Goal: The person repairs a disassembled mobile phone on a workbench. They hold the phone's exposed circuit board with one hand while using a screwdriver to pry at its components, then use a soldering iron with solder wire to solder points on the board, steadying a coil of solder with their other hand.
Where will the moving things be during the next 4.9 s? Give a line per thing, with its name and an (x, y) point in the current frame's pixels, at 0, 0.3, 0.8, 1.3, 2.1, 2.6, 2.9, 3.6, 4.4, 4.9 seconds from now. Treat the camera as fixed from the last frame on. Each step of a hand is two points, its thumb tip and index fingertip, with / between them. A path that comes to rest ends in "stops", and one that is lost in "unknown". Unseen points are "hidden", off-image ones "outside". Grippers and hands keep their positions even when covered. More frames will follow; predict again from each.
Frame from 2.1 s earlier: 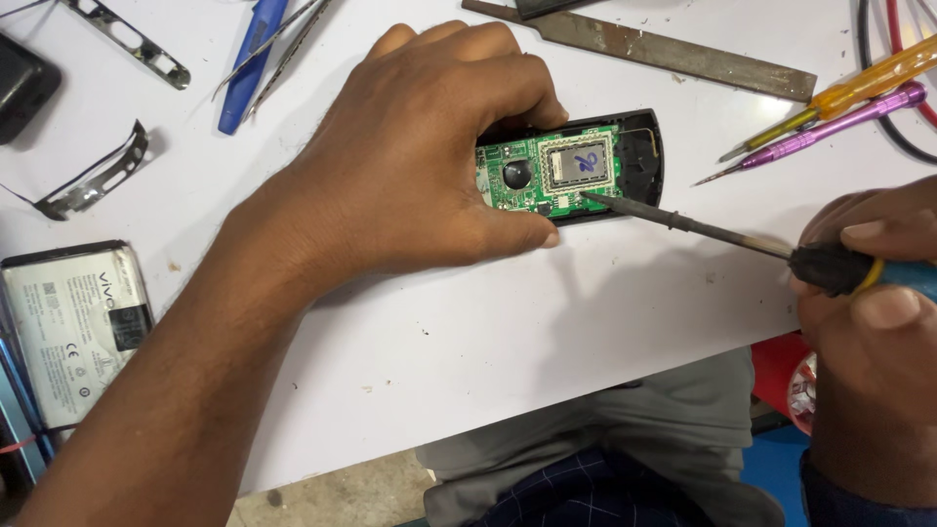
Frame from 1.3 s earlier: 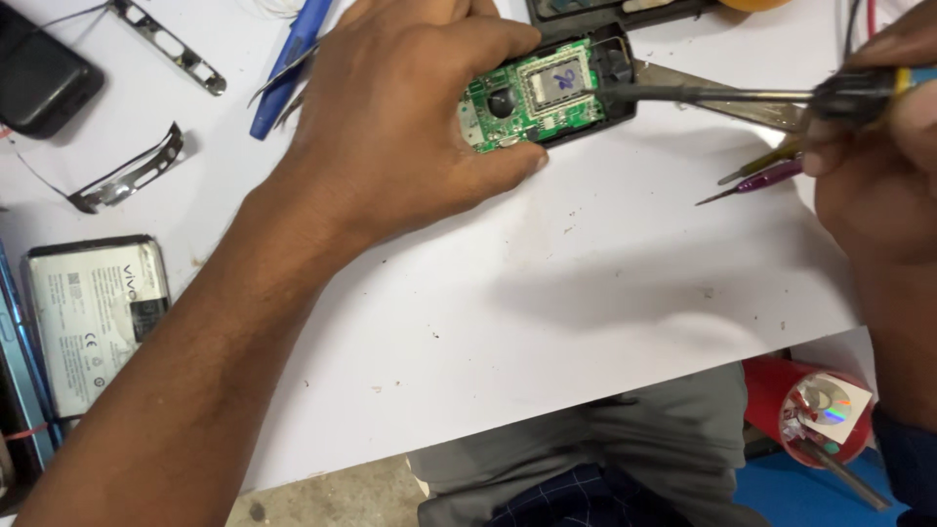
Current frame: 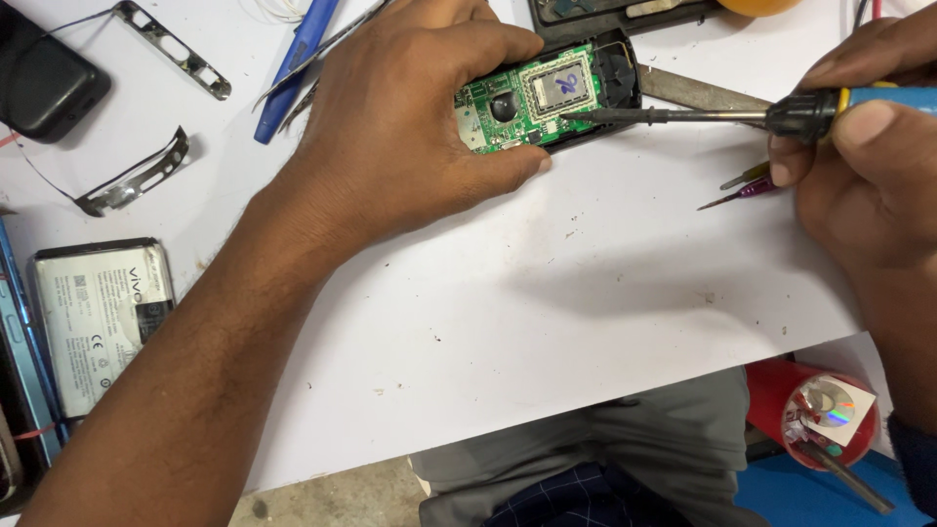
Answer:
opened black phone with green circuit board: (520, 102) (531, 105) (520, 113) (523, 116) (538, 131) (538, 145) (540, 153) (530, 181) (554, 186) (563, 166)
soldering iron with blue handle: (773, 116) (782, 117) (768, 120) (764, 123) (777, 144) (772, 159) (769, 166) (794, 155) (763, 180) (770, 205)
left hand: (538, 160)/(531, 56) (546, 163)/(537, 64) (537, 170)/(528, 72) (538, 171)/(529, 74) (551, 184)/(544, 91) (552, 197)/(543, 106) (554, 203)/(545, 114) (563, 184)/(551, 109) (561, 167)/(539, 125) (558, 136)/(521, 146)
right hand: (857, 117)/(840, 106) (866, 118)/(845, 111) (850, 120)/(834, 116) (842, 125)/(827, 115) (852, 149)/(834, 135) (840, 170)/(828, 151) (835, 178)/(824, 158) (863, 167)/(838, 150) (838, 183)/(803, 160) (829, 183)/(805, 185)

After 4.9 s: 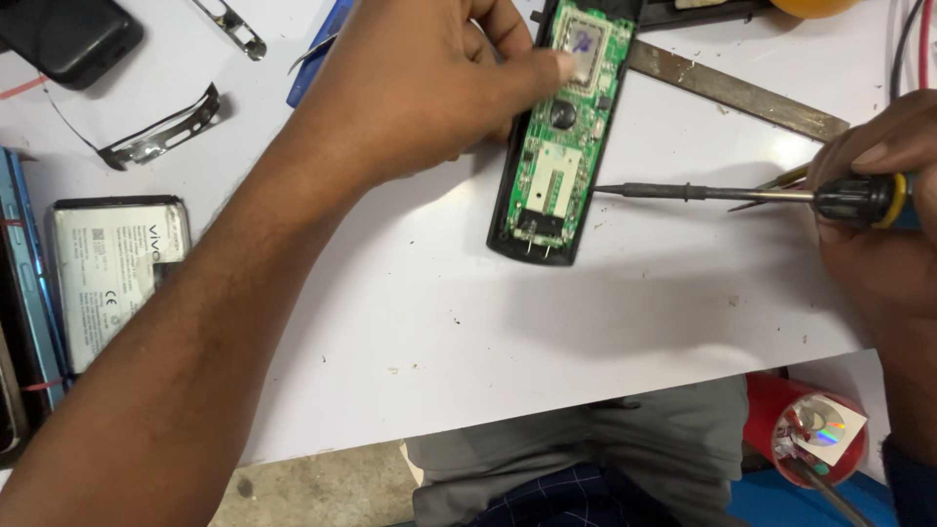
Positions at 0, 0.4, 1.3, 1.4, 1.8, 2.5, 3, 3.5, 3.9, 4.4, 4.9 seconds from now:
soldering iron with blue handle: (813, 196) (798, 211) (795, 219) (792, 217) (788, 213) (790, 220) (790, 219) (791, 218) (792, 225) (783, 235) (798, 206)
left hand: (565, 74)/(517, 86) (571, 115)/(519, 92) (579, 102)/(528, 81) (579, 101)/(528, 80) (581, 98)/(528, 77) (582, 105)/(527, 84) stops
right hand: (896, 172)/(860, 174) (886, 195)/(848, 170) (876, 195)/(845, 180) (875, 195)/(844, 179) (878, 184)/(835, 176) (876, 197)/(835, 185) (879, 189)/(829, 178) (877, 193)/(830, 180) (871, 196)/(836, 186) (861, 226)/(830, 210) (886, 174)/(839, 169)

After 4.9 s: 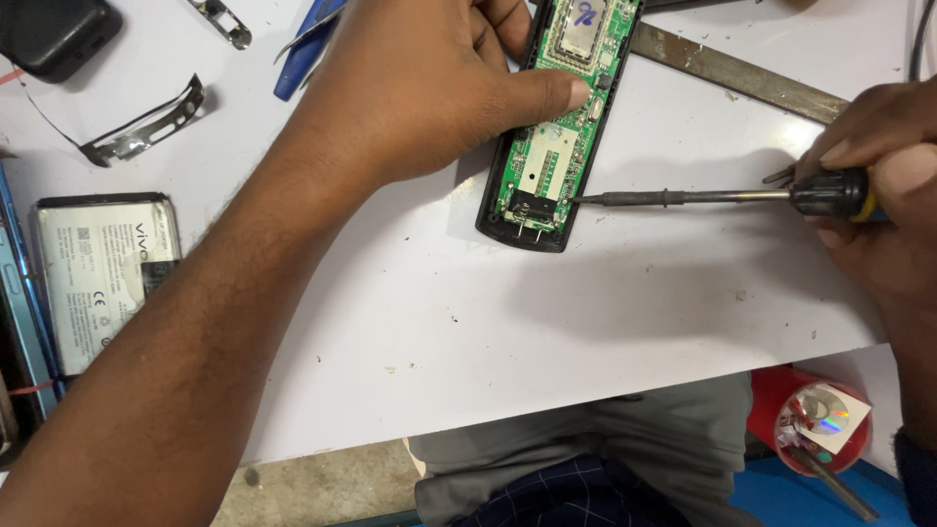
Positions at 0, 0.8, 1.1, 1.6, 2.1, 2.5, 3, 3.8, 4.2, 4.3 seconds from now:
opened black phone with green circuit board: (565, 98) (569, 108) (567, 109) (562, 109) (558, 111) (557, 100) (557, 98) (546, 95) stops
soldering iron with blue handle: (792, 195) (788, 176) (778, 162) (771, 158) (801, 124) (828, 147) (782, 164) (757, 143) (753, 140) (747, 143)
left hand: (572, 99)/(510, 77) (577, 104)/(514, 85) (577, 106)/(514, 85) (574, 104)/(510, 85) (563, 106)/(498, 87) (562, 98)/(503, 76) (565, 97)/(521, 85) (549, 92)/(512, 68) stops
right hand: (882, 160)/(832, 156) (866, 123)/(842, 154) (846, 81)/(828, 156) (849, 83)/(825, 161) (883, 137)/(847, 105) (842, 161)/(842, 125) (873, 119)/(829, 131) (843, 64)/(807, 132) (817, 73)/(798, 125) (814, 81)/(802, 128)

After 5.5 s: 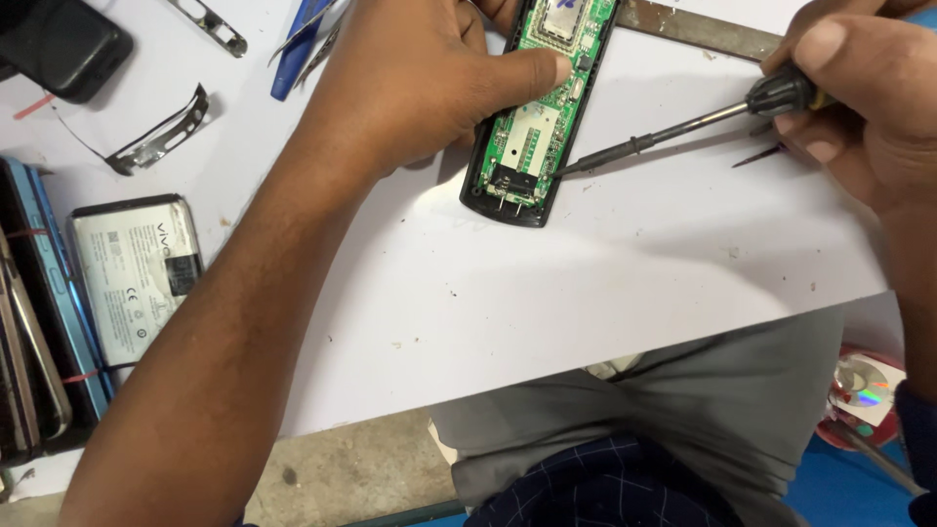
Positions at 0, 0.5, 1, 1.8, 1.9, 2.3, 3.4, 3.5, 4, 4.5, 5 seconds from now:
opened black phone with green circuit board: (545, 79) (543, 88) (545, 93) (545, 93) (546, 92) (547, 94) (549, 98) (546, 100) stops
soldering iron with blue handle: (751, 104) (752, 108) (753, 110) (756, 112) (757, 112) (758, 114) (756, 120) (753, 119) (749, 118) (750, 125) (741, 136)
left hand: (550, 71)/(526, 54) (550, 76)/(518, 55) (552, 80)/(518, 64) (556, 88)/(517, 76) (551, 87)/(514, 77) (561, 87)/(525, 71) (560, 91)/(516, 94) (557, 92)/(512, 107) (552, 95)/(507, 107) (551, 99)/(521, 74) (552, 103)/(512, 96)
right hand: (816, 45)/(798, 85) (818, 37)/(791, 86) (811, 41)/(793, 90) (816, 41)/(792, 96) (815, 38)/(794, 94) (818, 41)/(790, 89) (820, 45)/(792, 103) (821, 50)/(791, 105) (812, 45)/(781, 107) (817, 55)/(789, 107) (810, 58)/(789, 101)

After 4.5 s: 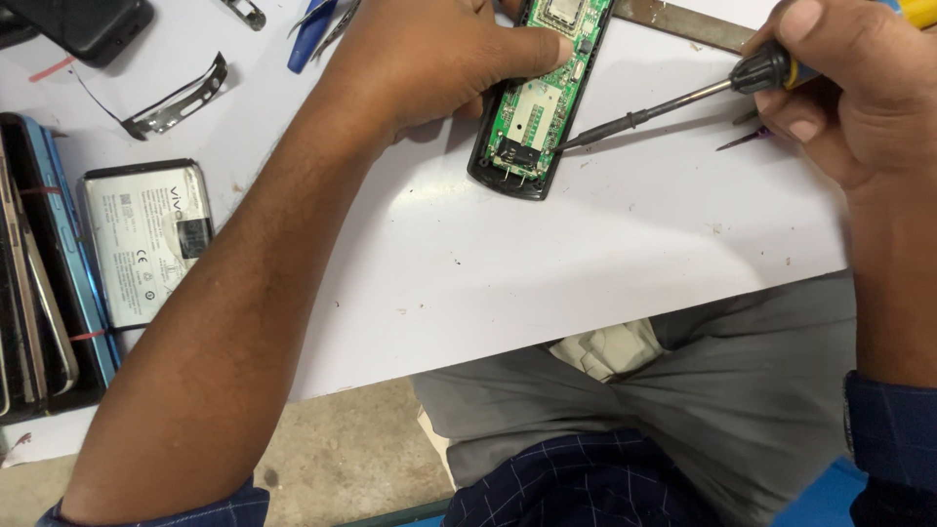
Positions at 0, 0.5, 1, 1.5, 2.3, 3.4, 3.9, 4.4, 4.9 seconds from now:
soldering iron with blue handle: (733, 82) (726, 95) (760, 75) (759, 70) (757, 76) (803, 31) (837, 38) (782, 94) (772, 99)
left hand: (554, 52)/(526, 33) (554, 56)/(517, 54) (556, 58)/(518, 49) (558, 57)/(521, 48) (554, 32)/(517, 46) (548, 58)/(517, 33) (536, 57)/(515, 41) (549, 56)/(519, 35) (548, 60)/(521, 39)
right hand: (794, 13)/(769, 66) (787, 19)/(769, 60) (841, 14)/(798, 72) (835, 9)/(798, 71) (875, 17)/(805, 100) (906, 43)/(833, 70) (880, 85)/(845, 80) (862, 75)/(830, 80) (833, 84)/(826, 69)

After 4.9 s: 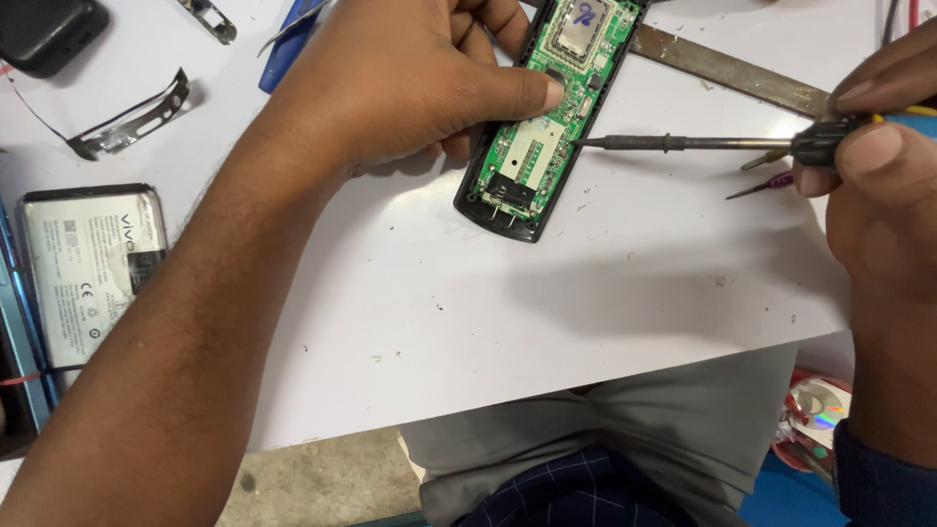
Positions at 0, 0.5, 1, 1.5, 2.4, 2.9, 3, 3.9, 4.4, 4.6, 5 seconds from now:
soldering iron with blue handle: (795, 143) (791, 146) (789, 145) (788, 142) (788, 146) (792, 144) (793, 141) (810, 133) (830, 132) (838, 130) (846, 118)
left hand: (546, 93)/(517, 67) (550, 91)/(520, 74) (550, 86)/(523, 72) (546, 82)/(520, 76) (547, 84)/(523, 72) (549, 84)/(525, 73) (547, 84)/(524, 76) (542, 91)/(511, 72) (543, 94)/(517, 85) (539, 97)/(512, 87) (543, 100)/(508, 85)
right hand: (867, 134)/(857, 114) (857, 144)/(855, 120) (849, 151)/(857, 125) (853, 147)/(856, 122) (859, 143)/(852, 117) (861, 145)/(858, 124) (862, 143)/(857, 123) (897, 133)/(879, 126) (920, 112)/(881, 133) (930, 113)/(881, 135) outside/(889, 133)

